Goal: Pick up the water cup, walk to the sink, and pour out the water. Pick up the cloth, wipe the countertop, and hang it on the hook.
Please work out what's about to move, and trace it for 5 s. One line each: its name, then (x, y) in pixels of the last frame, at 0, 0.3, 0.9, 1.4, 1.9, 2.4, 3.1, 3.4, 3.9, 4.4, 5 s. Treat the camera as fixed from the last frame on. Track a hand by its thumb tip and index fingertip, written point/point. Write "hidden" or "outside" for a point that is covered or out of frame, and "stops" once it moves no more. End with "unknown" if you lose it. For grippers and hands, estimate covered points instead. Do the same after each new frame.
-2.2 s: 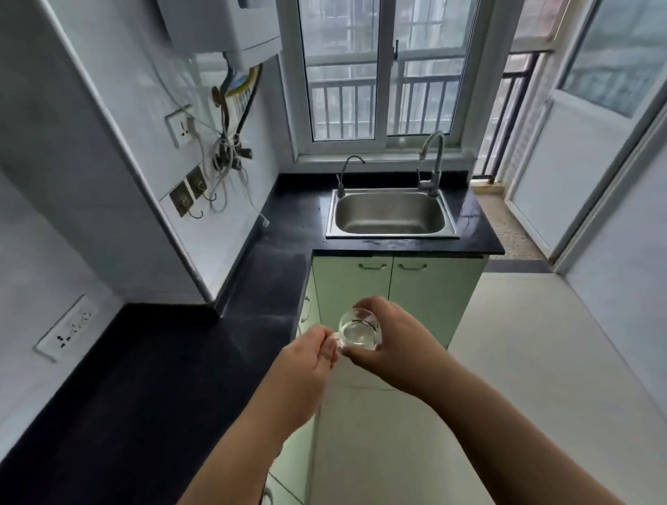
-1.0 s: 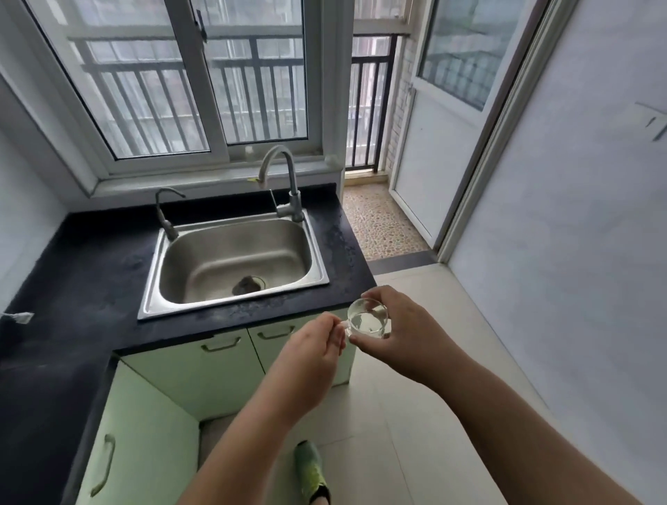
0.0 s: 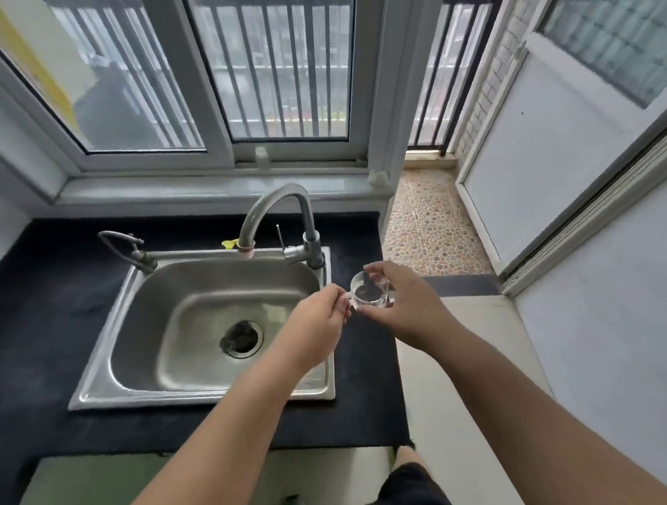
small clear glass cup with handle: (369, 291) (366, 245) (349, 249) (351, 246) (384, 279) (489, 381) hidden hidden hidden hidden hidden
left hand: (342, 296)/(348, 311) (348, 258)/(355, 270) (338, 261)/(341, 268) (337, 265)/(330, 265) (311, 305)/(289, 298) outside unknown
right hand: (355, 309)/(364, 269) (361, 264)/(355, 233) (349, 268)/(339, 245) (356, 255)/(345, 230) (343, 260)/(330, 243) outside unknown

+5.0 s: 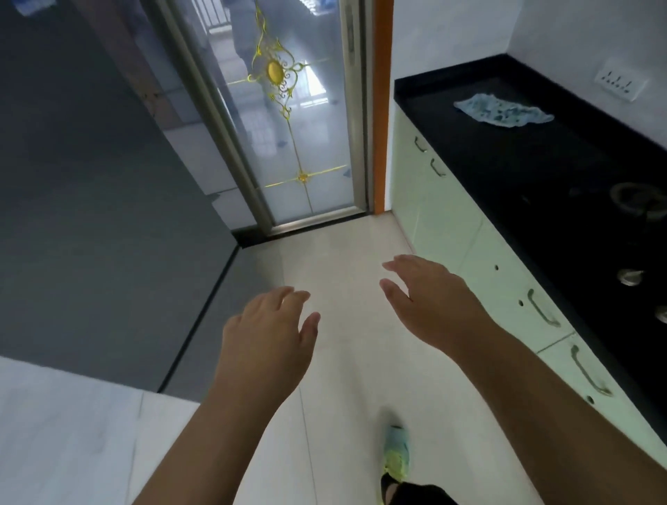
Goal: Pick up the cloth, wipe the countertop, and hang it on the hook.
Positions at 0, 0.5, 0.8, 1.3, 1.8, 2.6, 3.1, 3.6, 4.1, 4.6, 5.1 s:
light blue polka-dot cloth: (501, 111) (501, 111) (501, 111) (501, 111) (501, 111) (491, 112) (466, 57) (483, 64) (504, 55) (419, 132) (378, 192)
left hand: (314, 312)/(305, 291) (318, 164)/(314, 158) (331, 105)/(332, 104) (374, 70)/(374, 72) (419, 76)/(419, 79) (437, 89)/(445, 90) (442, 86)/(459, 63) (485, 40)/(494, 35) (483, 42)/(496, 36) (435, 104)/(438, 107) (397, 165)/(404, 174)
right hand: (387, 280)/(385, 262) (377, 158)/(383, 154) (376, 111)/(385, 109) (412, 83)/(421, 85) (446, 98)/(457, 104) (453, 124)/(456, 125) (463, 44)/(463, 39) (485, 26)/(495, 21) (488, 13)/(502, 6) (392, 121)/(404, 120) (349, 177)/(359, 179)

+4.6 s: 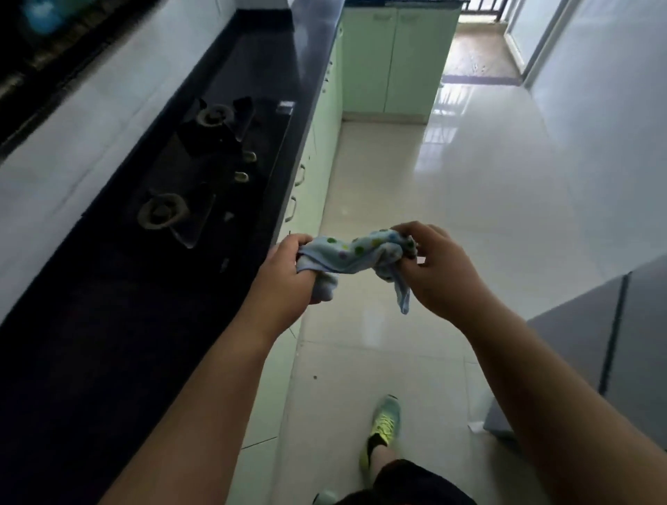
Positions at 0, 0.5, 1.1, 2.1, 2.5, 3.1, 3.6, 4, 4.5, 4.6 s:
light blue polka-dot cloth: (354, 256) (450, 191) (480, 102) (440, 1) outside outside (301, 5) (280, 0) (288, 35) (291, 41)
left hand: (316, 261)/(323, 243) (421, 196)/(425, 174) (457, 109)/(465, 100) outside outside outside outside outside (300, 48)/(297, 55) (302, 53)/(294, 60)
right hand: (398, 260)/(387, 238) (489, 187)/(483, 170) (506, 97)/(499, 85) outside outside outside outside outside (310, 18)/(302, 25) (314, 27)/(308, 36)

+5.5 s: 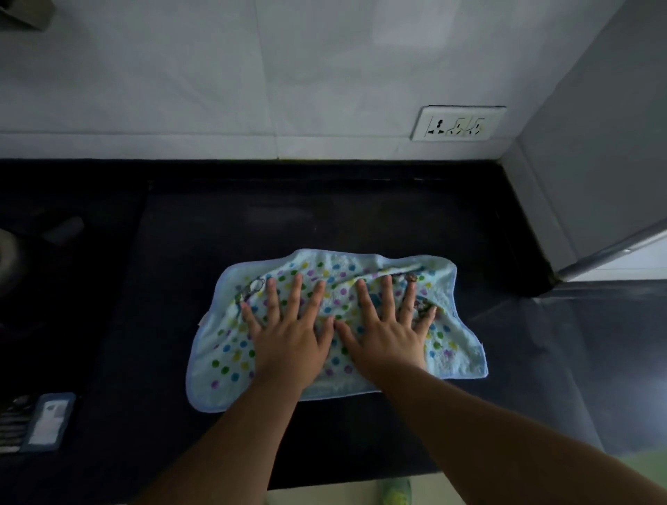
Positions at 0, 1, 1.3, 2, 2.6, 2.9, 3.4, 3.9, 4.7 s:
light blue polka-dot cloth: (336, 325) (362, 237) (411, 250) (359, 270) (258, 309) (289, 347) (383, 374) (417, 476) hidden
left hand: (331, 317)/(317, 279) (372, 222)/(350, 198) (424, 241)/(403, 215) (343, 267)/(339, 238) (246, 310)/(225, 281) (300, 343)/(271, 313) (381, 376)/(394, 345) (430, 412)/(533, 413) unknown
right hand: (338, 318)/(365, 277) (378, 225)/(392, 201) (431, 242)/(448, 218) (354, 264)/(382, 241) (255, 307)/(277, 272) (308, 339)/(325, 299) (406, 373)/(424, 337) (487, 342)/(461, 312) unknown

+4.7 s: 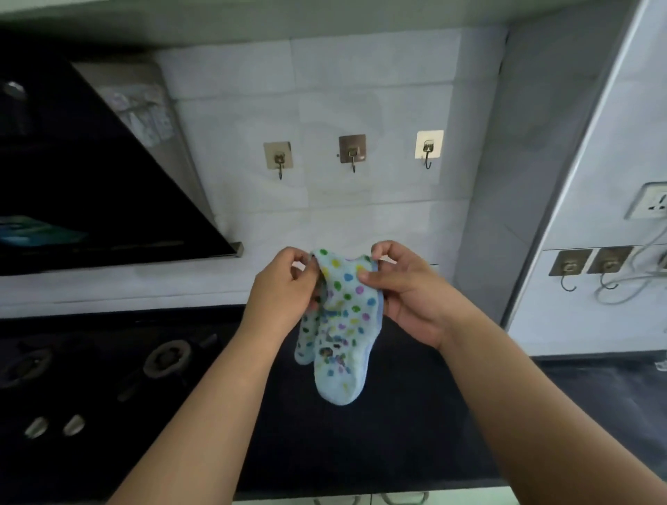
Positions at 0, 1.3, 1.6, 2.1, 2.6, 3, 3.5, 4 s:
light blue polka-dot cloth: (341, 321) (348, 289) (364, 305) (340, 269) (314, 228) (282, 194) (286, 212) (289, 210)
left hand: (316, 255)/(315, 263) (294, 251)/(301, 250) (300, 291)/(307, 257) (280, 239)/(285, 248) (257, 180)/(260, 176) (254, 181)/(251, 167) (269, 202)/(272, 203) (280, 198)/(277, 196)
right hand: (359, 278)/(371, 264) (407, 233)/(405, 213) (402, 229)/(397, 227) (389, 236)/(391, 242) (356, 174)/(358, 184) (324, 170)/(305, 173) (308, 206)/(304, 200) (314, 196)/(310, 190)

